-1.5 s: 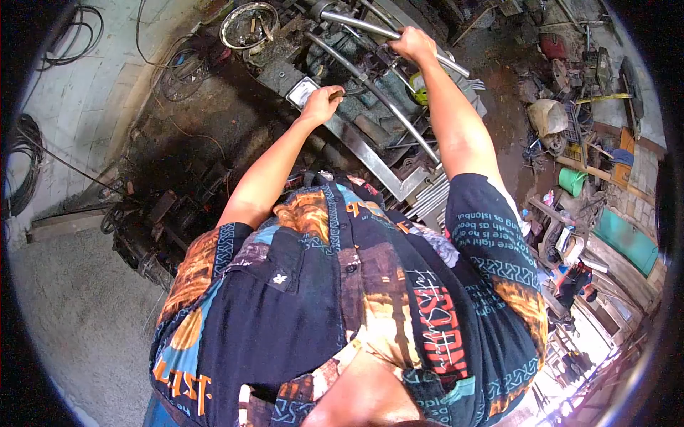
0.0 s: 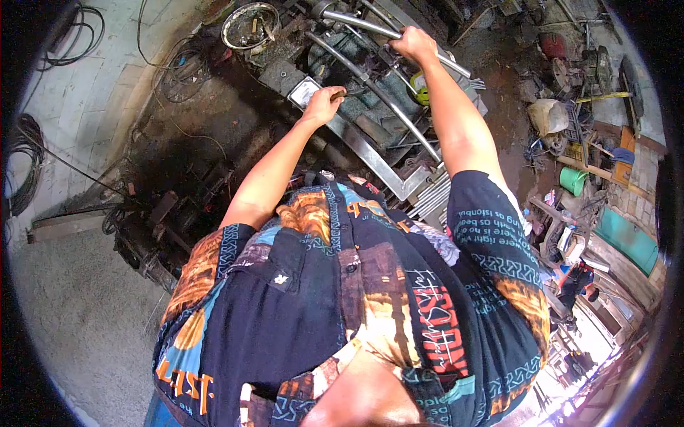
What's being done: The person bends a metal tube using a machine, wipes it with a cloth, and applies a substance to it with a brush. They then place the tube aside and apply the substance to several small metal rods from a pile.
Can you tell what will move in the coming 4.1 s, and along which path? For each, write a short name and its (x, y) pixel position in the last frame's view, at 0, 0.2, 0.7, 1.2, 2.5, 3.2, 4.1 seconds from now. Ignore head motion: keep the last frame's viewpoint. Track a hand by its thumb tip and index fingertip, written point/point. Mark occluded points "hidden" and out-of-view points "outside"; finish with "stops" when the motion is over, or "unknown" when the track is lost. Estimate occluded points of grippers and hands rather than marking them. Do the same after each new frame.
curved shiny metal tube: (398, 36) (399, 37) (403, 40) (407, 42) (419, 56) (427, 65) (411, 74)
small brown switch lever: (338, 95) (339, 96) (340, 97) (341, 96) (319, 122) (325, 117) (308, 123)
left hand: (341, 99)/(344, 91) (342, 100)/(344, 91) (344, 101)/(345, 93) (345, 100)/(345, 92) (322, 129)/(322, 120) (323, 117)/(320, 102) (368, 68)/(357, 60)
right hand: (396, 43)/(403, 38) (397, 45)/(404, 40) (396, 47)/(405, 38) (401, 48)/(408, 41) (416, 64)/(420, 51) (421, 75)/(426, 64) (445, 92)/(448, 88)

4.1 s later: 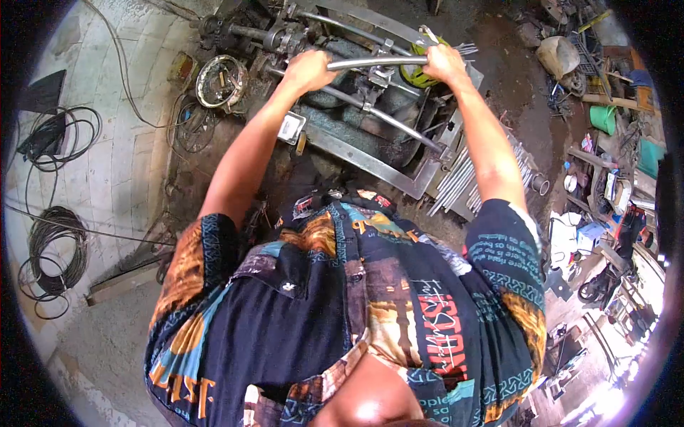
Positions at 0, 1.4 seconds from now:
curved shiny metal tube: (385, 61) (405, 45)
left hand: (338, 72)/(326, 67) (330, 84)/(332, 87)
right hand: (427, 66)/(430, 61) (361, 23)/(363, 19)

